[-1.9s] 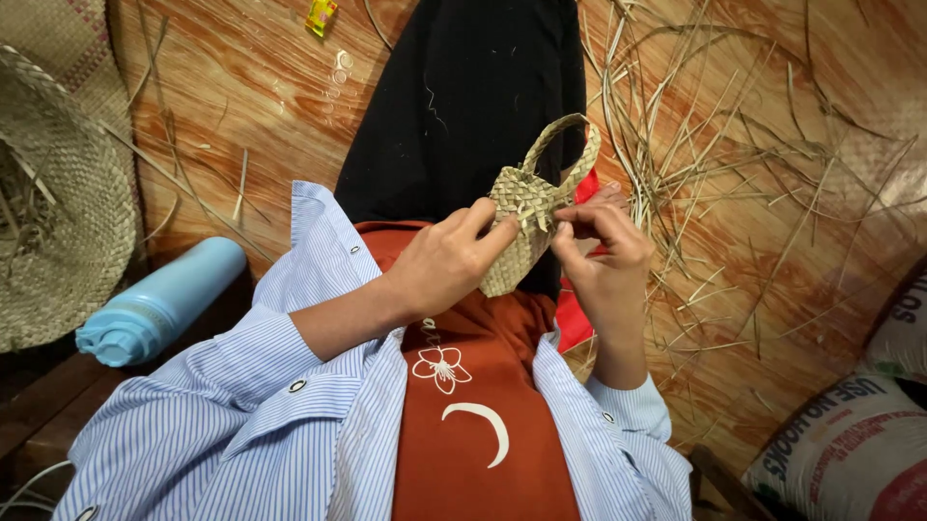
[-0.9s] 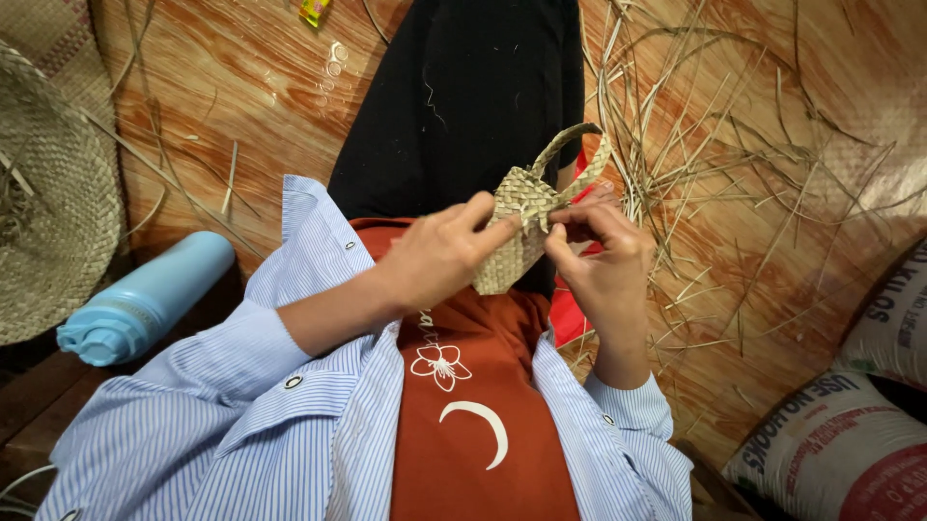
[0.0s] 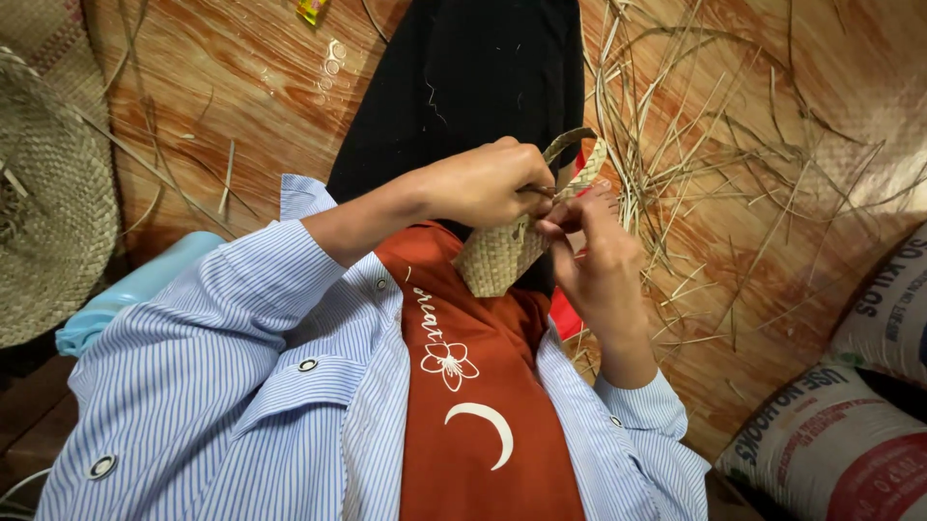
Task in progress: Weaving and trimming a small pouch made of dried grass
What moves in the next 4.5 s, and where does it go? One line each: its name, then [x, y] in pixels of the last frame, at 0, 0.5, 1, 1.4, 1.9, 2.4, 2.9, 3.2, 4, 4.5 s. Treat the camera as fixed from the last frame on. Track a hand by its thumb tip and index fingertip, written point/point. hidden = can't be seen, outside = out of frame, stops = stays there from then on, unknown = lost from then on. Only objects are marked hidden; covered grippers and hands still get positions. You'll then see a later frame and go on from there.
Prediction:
small woven grass pouch with handle: [507, 246] [530, 246] [562, 213] [570, 208] [583, 195] [570, 207] [552, 218] [548, 223] [551, 244] [558, 251]
left hand: [546, 203]/[527, 214] [542, 201]/[554, 195] [552, 212]/[561, 209] [563, 206]/[563, 198] [562, 206]/[556, 200] [561, 198]/[562, 192] [541, 202]/[539, 205] [535, 215]/[533, 220] [545, 228]/[540, 232] [533, 238]/[535, 241]
right hand: [542, 224]/[554, 222] [560, 199]/[592, 167] [590, 202]/[654, 194] [591, 199]/[649, 206] [585, 203]/[636, 218] [609, 191]/[651, 191] [567, 212]/[613, 194] [568, 213]/[612, 196] [585, 209]/[600, 194] [594, 210]/[593, 199]

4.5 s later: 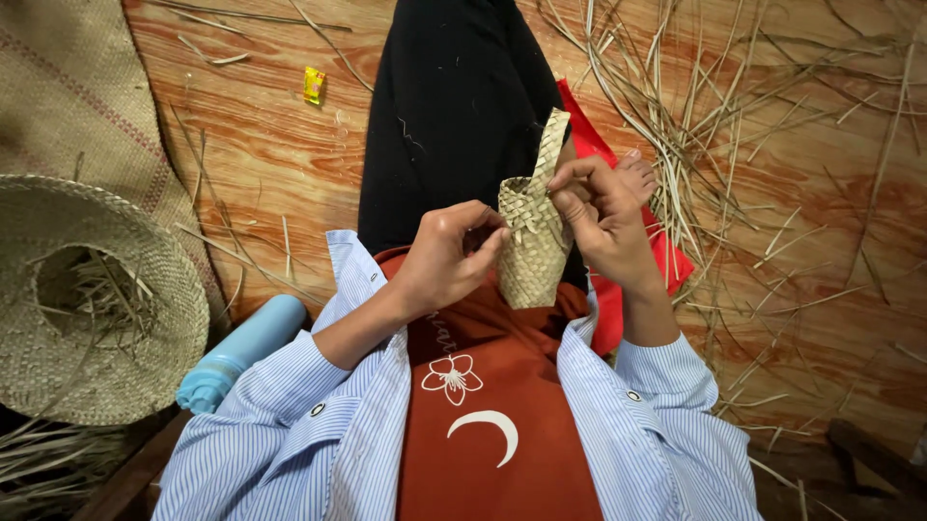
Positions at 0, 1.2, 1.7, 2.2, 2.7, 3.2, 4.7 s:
small woven grass pouch with handle: [532, 239] [505, 233] [509, 235] [503, 239] stops
left hand: [505, 232]/[507, 235] [497, 198]/[481, 209] [506, 213]/[492, 213] [498, 212]/[488, 178] [485, 196]/[477, 196] [494, 214]/[487, 219] [500, 224]/[492, 235]
right hand: [554, 188]/[550, 178] [515, 232]/[523, 225] [519, 219]/[541, 210] [522, 210]/[519, 202] [504, 201]/[503, 163] [511, 223]/[521, 203] [515, 223]/[530, 204]

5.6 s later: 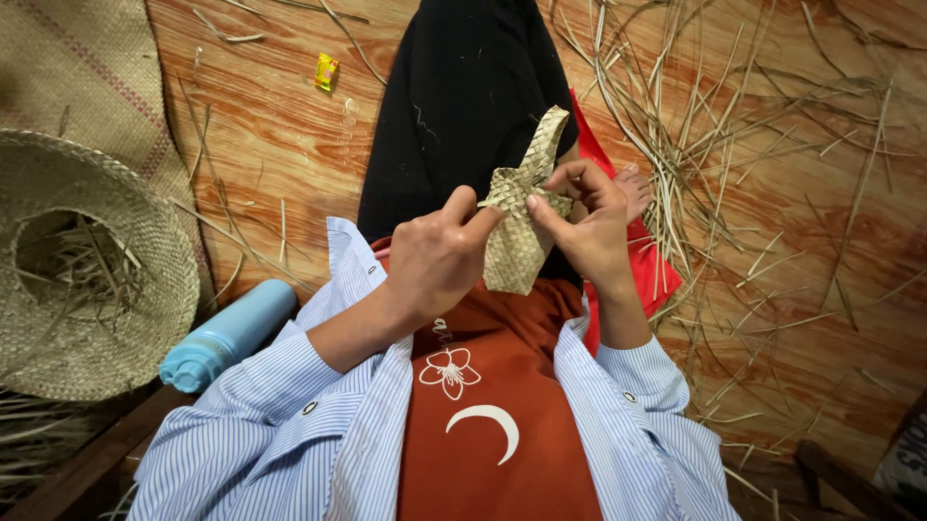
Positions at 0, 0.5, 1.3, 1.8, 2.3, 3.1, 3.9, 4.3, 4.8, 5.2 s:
left hand: [481, 222]/[491, 222] [478, 208]/[489, 220] [496, 207]/[504, 217] [511, 208]/[514, 206] [515, 208]/[516, 204] [493, 201]/[512, 203] [493, 198]/[514, 193] [498, 200]/[520, 188] [509, 201]/[528, 189] [509, 207]/[523, 200]
right hand: [528, 196]/[548, 178] [526, 201]/[556, 184] [540, 198]/[570, 186] [548, 199]/[577, 187] [547, 200]/[564, 186] [543, 193]/[551, 185] [545, 179]/[552, 177] [553, 187]/[551, 178] [550, 197]/[548, 185] [555, 203]/[555, 195]

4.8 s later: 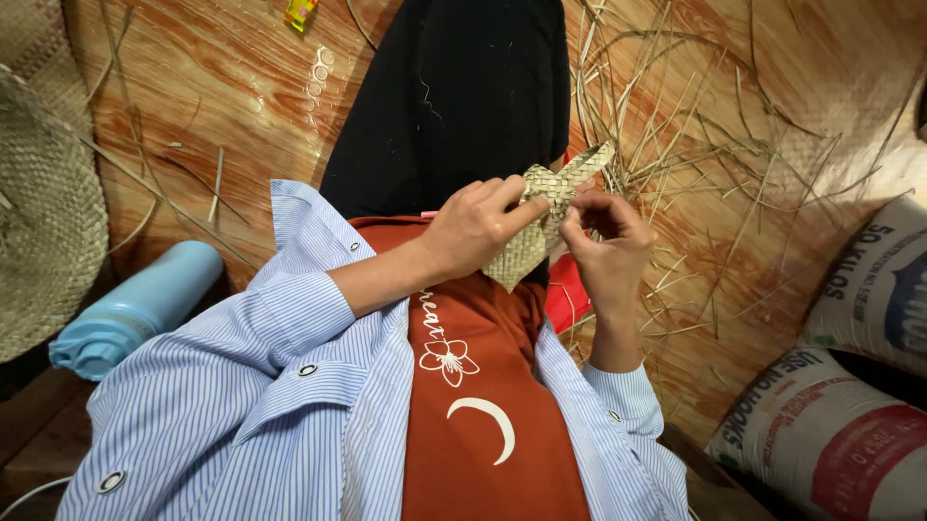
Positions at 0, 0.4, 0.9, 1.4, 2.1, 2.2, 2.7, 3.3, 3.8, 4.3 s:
small woven grass pouch with handle: [530, 232] [529, 233] [527, 238] [527, 237] [517, 232] [520, 232] [519, 242] [524, 240] [518, 256] [516, 208]
thin pink-handled weaving tool: [430, 214] [430, 214] [433, 214] [436, 195] [417, 152] [416, 129] [550, 149] [551, 150] hidden hidden
left hand: [529, 207]/[550, 199] [528, 214]/[542, 208] [534, 218]/[544, 215] [531, 210]/[534, 213] [513, 191]/[511, 192] [519, 178]/[513, 180] [539, 205]/[533, 200] [543, 199]/[539, 205] [552, 223]/[537, 218] [560, 193]/[536, 187]
right hand: [567, 210]/[570, 199] [566, 215]/[568, 207] [567, 226]/[561, 216] [558, 221]/[554, 212] [546, 203]/[573, 190] [545, 201]/[575, 195] [556, 207]/[571, 214] [560, 216]/[566, 214] [560, 251]/[558, 226] [569, 193]/[553, 167]

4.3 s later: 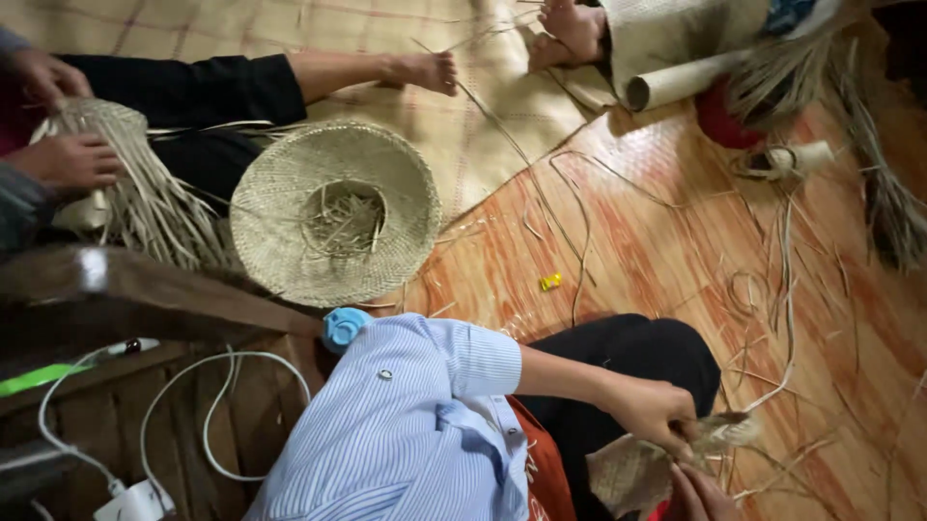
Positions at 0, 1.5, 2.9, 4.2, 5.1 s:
small woven grass pouch with handle: [634, 466] [670, 475] [649, 483] [677, 476] [679, 485]
thin pink-handled weaving tool: hidden [675, 417] [646, 423] [666, 428] [668, 431]
left hand: [690, 461]/[669, 449] [688, 458]/[664, 452] [659, 474]/[646, 464] [684, 468]/[675, 468] [683, 462]/[676, 469]
right hand: [677, 497]/[673, 465] [706, 457]/[709, 461] [677, 466]/[680, 470] [694, 476]/[699, 473] [692, 490]/[700, 490]

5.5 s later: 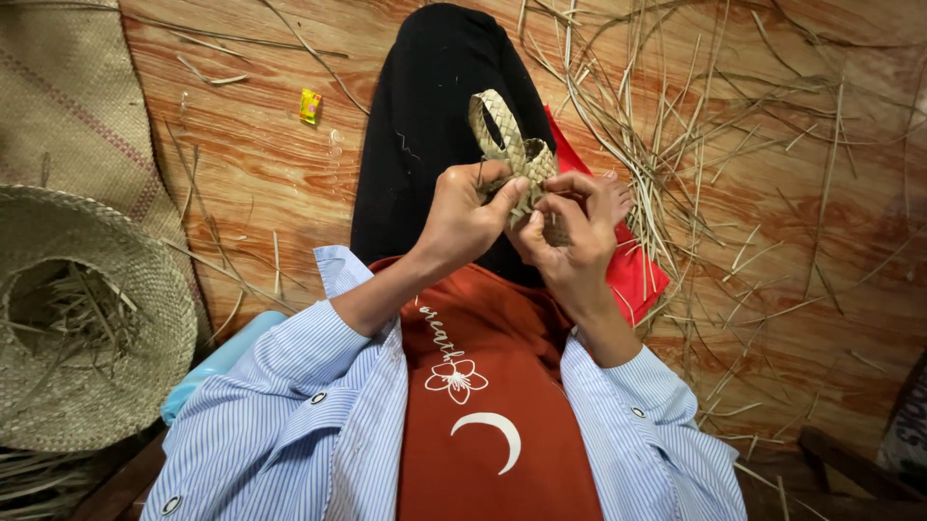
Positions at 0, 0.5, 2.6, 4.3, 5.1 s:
small woven grass pouch with handle: [529, 207] [536, 219] [497, 120] hidden [326, 117]
left hand: [519, 180]/[520, 192] [521, 186]/[518, 198] [303, 210]/[289, 193] [135, 43]/[152, 31] [345, 145]/[285, 85]
right hand: [536, 208]/[541, 203] [554, 207]/[555, 191] [533, 109]/[546, 113] unknown

